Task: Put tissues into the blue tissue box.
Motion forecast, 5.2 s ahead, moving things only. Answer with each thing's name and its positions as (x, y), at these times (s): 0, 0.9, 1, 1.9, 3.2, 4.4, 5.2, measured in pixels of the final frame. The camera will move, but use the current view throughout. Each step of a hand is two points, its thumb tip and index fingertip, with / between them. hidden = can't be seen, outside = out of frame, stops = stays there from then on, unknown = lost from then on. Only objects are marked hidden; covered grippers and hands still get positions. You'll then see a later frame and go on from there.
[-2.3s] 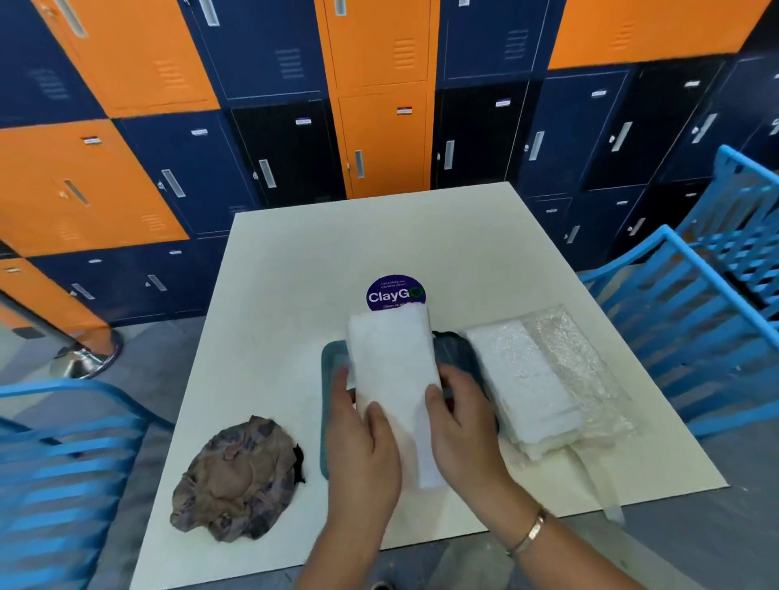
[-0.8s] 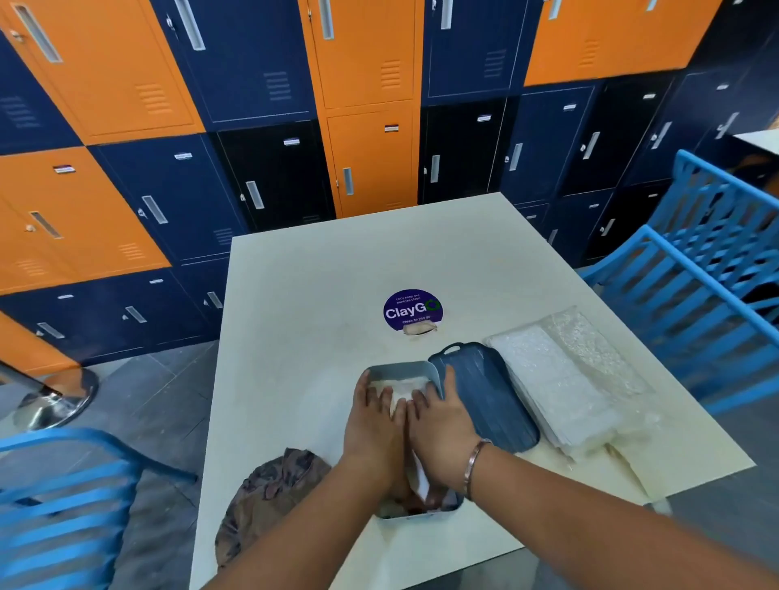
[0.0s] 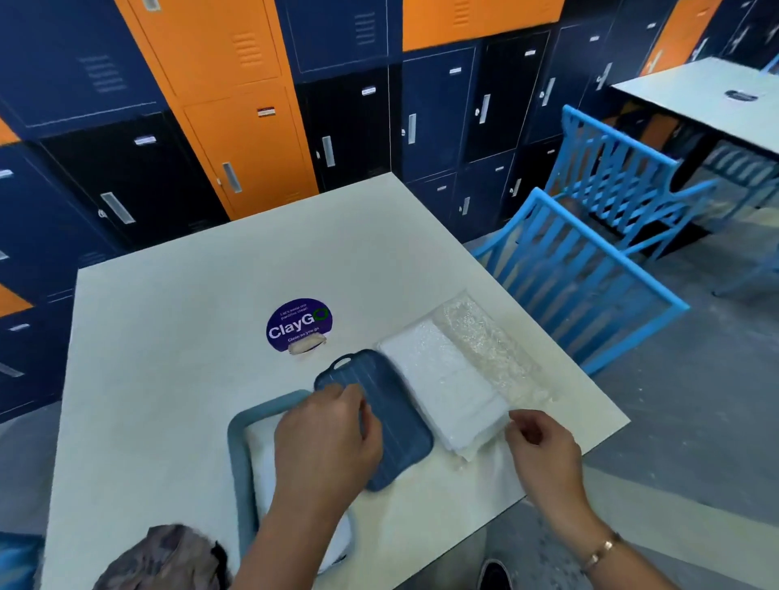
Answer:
stack of white tissues: hidden (451, 368) (449, 369) (462, 380) (550, 378) (452, 445) (369, 426)
clear plastic tissue pack: (463, 371) (463, 371) (463, 371) (464, 360) (463, 343) stops
left hand: (367, 413)/(359, 428) (491, 434)/(462, 394) (490, 435)/(462, 393) (488, 440)/(461, 399) (511, 410)/(493, 362) (425, 449)/(409, 423) (339, 453)/(330, 423)
right hand: (515, 428)/(508, 415) (495, 402)/(499, 400) (497, 405)/(498, 400) (509, 415)/(513, 406) (565, 375)/(550, 368) (469, 460)/(474, 422) (392, 425)/(388, 392)

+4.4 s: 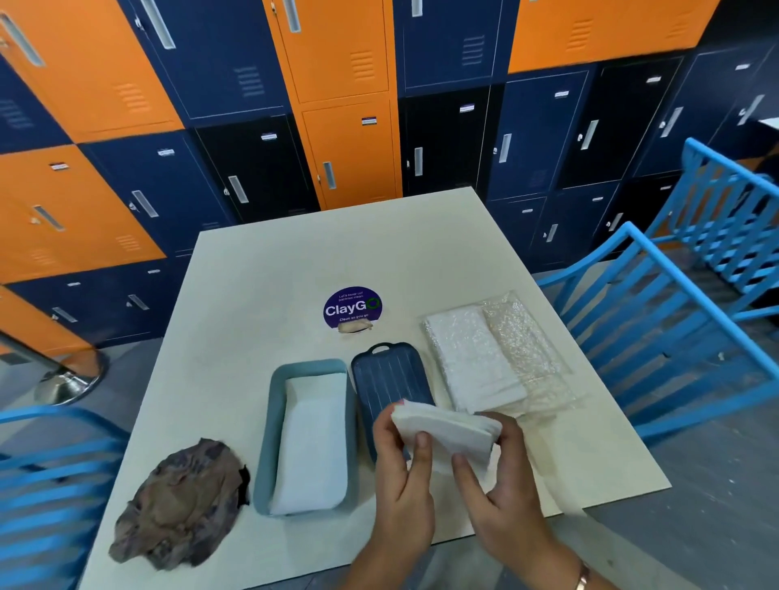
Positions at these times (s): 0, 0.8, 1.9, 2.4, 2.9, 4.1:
stack of white tissues: (446, 435) (374, 396) (307, 439) (315, 435) (306, 433) (313, 427)
left hand: (420, 433)/(411, 405) (344, 412)/(342, 383) (292, 423)/(287, 419) (311, 494)/(317, 399) (316, 474)/(320, 391) (335, 426)/(331, 386)
right hand: (460, 456)/(471, 420) (395, 402)/(396, 370) (332, 423)/(323, 381) (313, 496)/(323, 402) (282, 462)/(279, 398) (523, 419)/(523, 405)

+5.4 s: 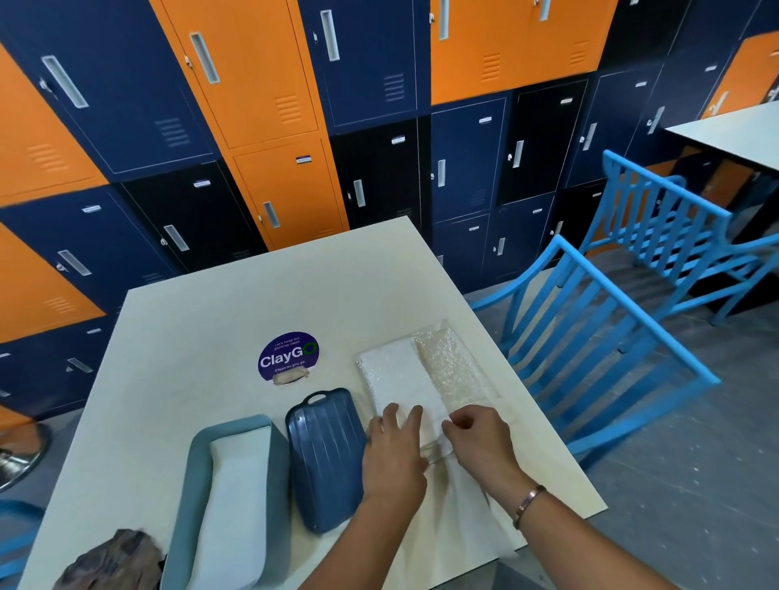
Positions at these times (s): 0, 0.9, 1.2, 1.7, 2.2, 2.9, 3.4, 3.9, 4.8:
stack of white tissues: (405, 394) (408, 393) (407, 394) (412, 402) (431, 414) (453, 425) (462, 454) (473, 477) (393, 449)
clear plastic tissue pack: (428, 384) (430, 380) (429, 381) (429, 378) (429, 373) (431, 370) (432, 381) (405, 385) (405, 385)
left hand: (424, 452)/(418, 402) (432, 447)/(415, 403) (432, 447)/(413, 403) (432, 457)/(414, 403) (428, 463)/(412, 400) (429, 461)/(416, 398) (402, 498)/(421, 441) (429, 521)/(438, 467) (409, 476)/(405, 445)
right hand: (446, 424)/(444, 434) (450, 439)/(449, 435) (447, 436)/(446, 436) (448, 435)/(451, 440) (473, 453)/(472, 448) (475, 471)/(476, 461) (468, 461)/(463, 446) (477, 486)/(478, 471) (416, 461)/(404, 436)

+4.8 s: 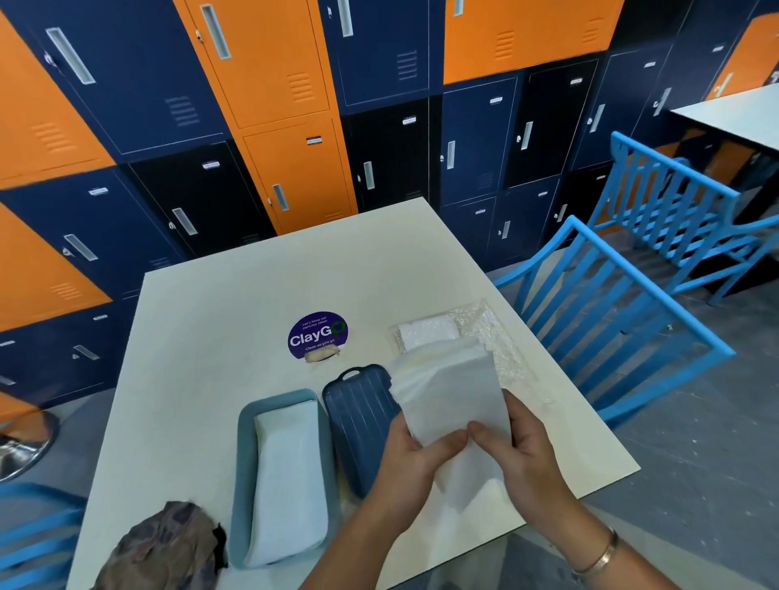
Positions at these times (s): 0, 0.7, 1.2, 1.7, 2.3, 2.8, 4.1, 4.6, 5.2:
stack of white tissues: (453, 414) (450, 413) (459, 418) (457, 440) (465, 439) (339, 416) (275, 467) (282, 475) hidden
left hand: (471, 438)/(467, 409) (420, 398)/(444, 389) (460, 452)/(463, 423) (454, 447)/(443, 420) (439, 447)/(444, 419) (322, 430)/(308, 391) (254, 467)/(256, 472) (272, 536)/(279, 427) unknown
right hand: (473, 425)/(464, 401) (497, 399)/(483, 405) (485, 423)/(474, 410) (478, 440)/(472, 418) (485, 449)/(473, 414) (370, 401)/(354, 382) (300, 451)/(298, 400) (288, 538)/(282, 427) unknown

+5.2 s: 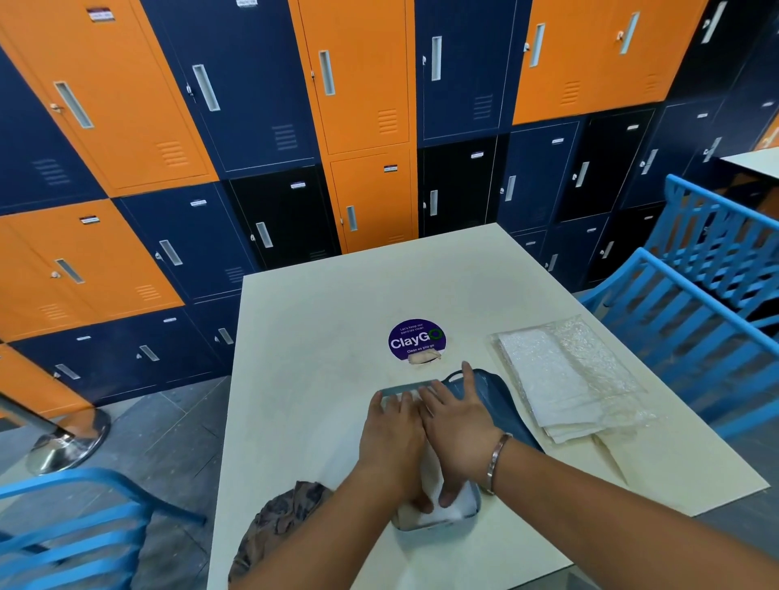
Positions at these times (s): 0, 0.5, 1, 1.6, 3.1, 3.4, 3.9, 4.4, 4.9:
clear plastic tissue pack: (570, 377) (570, 377) (570, 377) (570, 377) (570, 377) (570, 377) (571, 367) (576, 367) (571, 358)

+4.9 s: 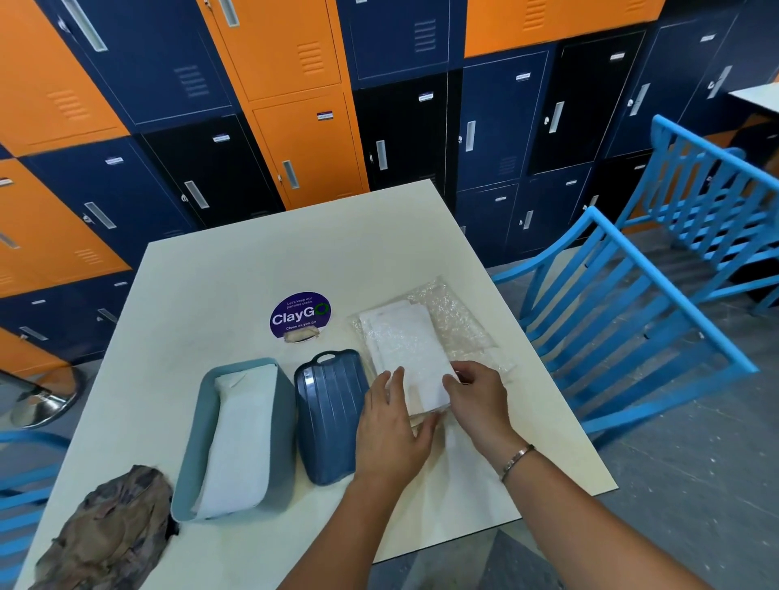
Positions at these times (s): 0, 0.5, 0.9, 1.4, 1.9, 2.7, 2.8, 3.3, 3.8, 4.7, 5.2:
stack of white tissues: (411, 359) (405, 356) (407, 355) (424, 363) (454, 394) (452, 432) (444, 448) (415, 416) (411, 437) (393, 427) (372, 432)
left hand: (436, 412)/(399, 366) (427, 411)/(400, 367) (435, 405)/(406, 369) (427, 413)/(406, 380) (415, 414)/(404, 377) (400, 390)/(439, 429) (407, 397)/(435, 422) (396, 406)/(405, 390) (396, 433)/(399, 412) (391, 423)/(408, 410) unknown
right hand: (447, 380)/(440, 370) (446, 374)/(445, 366) (447, 373)/(445, 370) (443, 387)/(444, 384) (468, 412)/(465, 405) (474, 464)/(455, 441) (465, 480)/(445, 461) (422, 424)/(425, 384) (419, 444)/(419, 412) (396, 437)/(402, 411) (435, 429)/(400, 385)

